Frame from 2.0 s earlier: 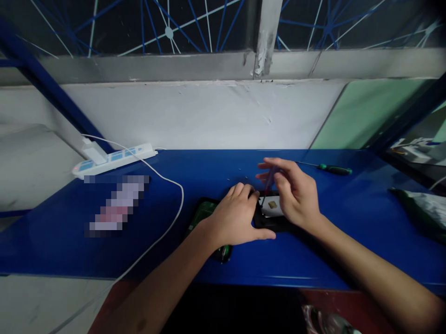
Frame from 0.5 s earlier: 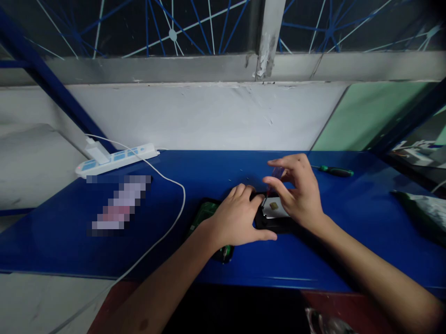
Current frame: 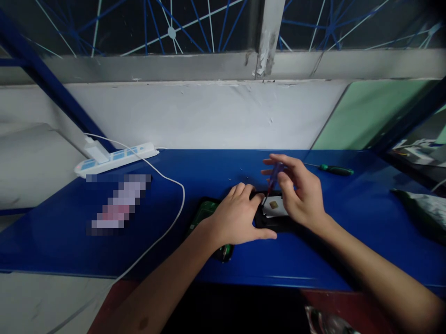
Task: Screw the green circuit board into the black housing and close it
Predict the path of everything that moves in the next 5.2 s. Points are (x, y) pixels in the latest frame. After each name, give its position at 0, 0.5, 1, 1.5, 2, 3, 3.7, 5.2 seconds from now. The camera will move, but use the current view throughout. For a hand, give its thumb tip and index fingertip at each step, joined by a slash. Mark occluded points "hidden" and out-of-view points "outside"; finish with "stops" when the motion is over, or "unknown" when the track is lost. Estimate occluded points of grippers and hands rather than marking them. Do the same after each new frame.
left hand: (277, 238)/(265, 201) (276, 238)/(265, 201) (278, 238)/(266, 199) (278, 238)/(264, 201) (277, 237)/(264, 200) (277, 238)/(265, 197) (273, 232)/(262, 196) (248, 192)/(246, 188)
right hand: (279, 175)/(269, 159) (274, 176)/(272, 153) (265, 180)/(268, 161) (277, 174)/(270, 157) (282, 173)/(273, 162) (276, 174)/(272, 156) (279, 173)/(276, 158) (278, 170)/(283, 163)

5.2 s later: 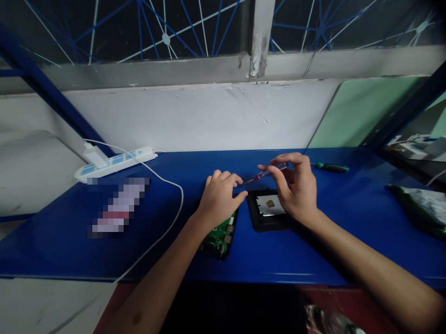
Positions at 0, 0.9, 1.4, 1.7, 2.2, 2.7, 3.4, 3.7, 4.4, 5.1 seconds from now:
screwdriver with clear and red handle: (262, 174) (283, 176) (280, 176) (278, 176) (273, 177) stops
silver metal plate with yellow pad: (270, 205) (270, 205) (270, 205) (270, 204) (269, 203) (269, 190) (264, 185) (264, 184) (262, 187) (270, 193)
left hand: (245, 192)/(243, 187) (232, 181)/(234, 182) (251, 199)/(252, 197) (249, 201)/(251, 198) (247, 196)/(250, 198) (254, 200)/(262, 181) (257, 195)/(259, 176) (256, 194)/(258, 175) (256, 198)/(257, 177) (276, 211)/(272, 181)
right hand: (272, 169)/(277, 162) (283, 171)/(281, 164) (277, 169)/(278, 163) (270, 213)/(268, 192) (271, 217)/(267, 198) (269, 203)/(267, 183) (272, 198)/(269, 173) (272, 196)/(271, 174) (270, 200)/(270, 177) (264, 213)/(264, 189)

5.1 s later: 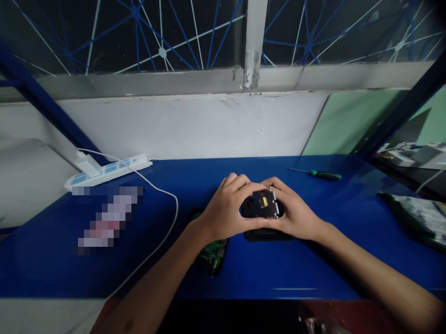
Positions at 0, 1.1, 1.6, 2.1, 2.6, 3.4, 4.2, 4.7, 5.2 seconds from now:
screwdriver with clear and red handle: (267, 186) (267, 186) (267, 186) (267, 186) hidden hidden hidden (276, 193) (275, 188)
silver metal plate with yellow pad: (263, 203) (255, 195) (254, 195) (254, 203) (261, 204) (256, 198) (256, 199) (266, 214) (268, 214)
left hand: (270, 222)/(265, 192) (249, 206)/(245, 185) (247, 205)/(245, 186) (255, 212)/(254, 191) (267, 222)/(267, 188) (257, 212)/(256, 187) (253, 211)/(250, 194) (268, 229)/(258, 209) (270, 226)/(259, 211)
right hand: (258, 224)/(257, 199) (263, 208)/(261, 183) (263, 208)/(261, 184) (260, 220)/(259, 191) (258, 226)/(255, 193) (259, 213)/(260, 188) (262, 216)/(260, 191) (273, 179)/(272, 178) (267, 188)/(263, 182)

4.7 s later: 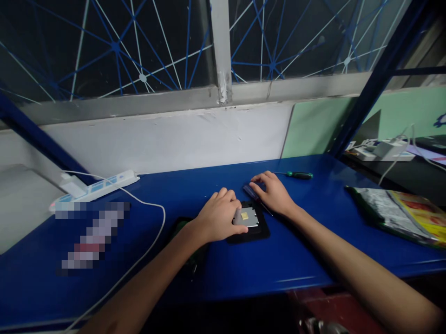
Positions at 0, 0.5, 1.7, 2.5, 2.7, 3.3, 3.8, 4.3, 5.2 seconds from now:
screwdriver with clear and red handle: (256, 197) (256, 192) (227, 185) (259, 178) (265, 181) (263, 186) stops
left hand: (248, 231)/(240, 214) (249, 228)/(240, 215) (210, 237)/(207, 225) (229, 199)/(229, 196) (248, 222)/(242, 200) (252, 232)/(249, 210) (252, 232)/(249, 210) (257, 234)/(254, 212) (256, 234)/(254, 210)
right hand: (252, 184)/(252, 182) (248, 192)/(245, 187) (232, 178)/(233, 167) (265, 169)/(268, 158) (269, 170)/(272, 162) (266, 174)/(267, 166) stops

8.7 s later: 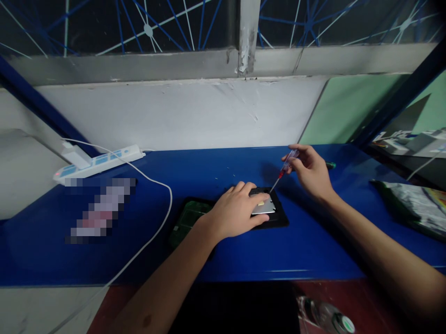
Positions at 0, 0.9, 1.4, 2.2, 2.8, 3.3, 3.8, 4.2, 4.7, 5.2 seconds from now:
screwdriver with clear and red handle: (282, 171) (282, 171) (284, 171) (285, 171) (284, 170) (283, 170) (279, 174) (269, 172) (275, 171) (275, 173)
left hand: (267, 217)/(269, 198) (268, 217)/(268, 198) (267, 217)/(269, 197) (268, 217)/(270, 198) (268, 216)/(270, 198) (268, 216)/(269, 198) (268, 217)/(265, 197) (268, 217)/(264, 198) (274, 237)/(264, 197) (273, 236)/(264, 198)
right hand: (289, 159)/(289, 149) (287, 160)/(289, 147) (289, 160)/(291, 147) (290, 160)/(291, 147) (289, 161)/(290, 146) (287, 161)/(289, 147) (282, 167)/(281, 147) (267, 167)/(265, 146) (283, 164)/(278, 142) (283, 165)/(278, 145)

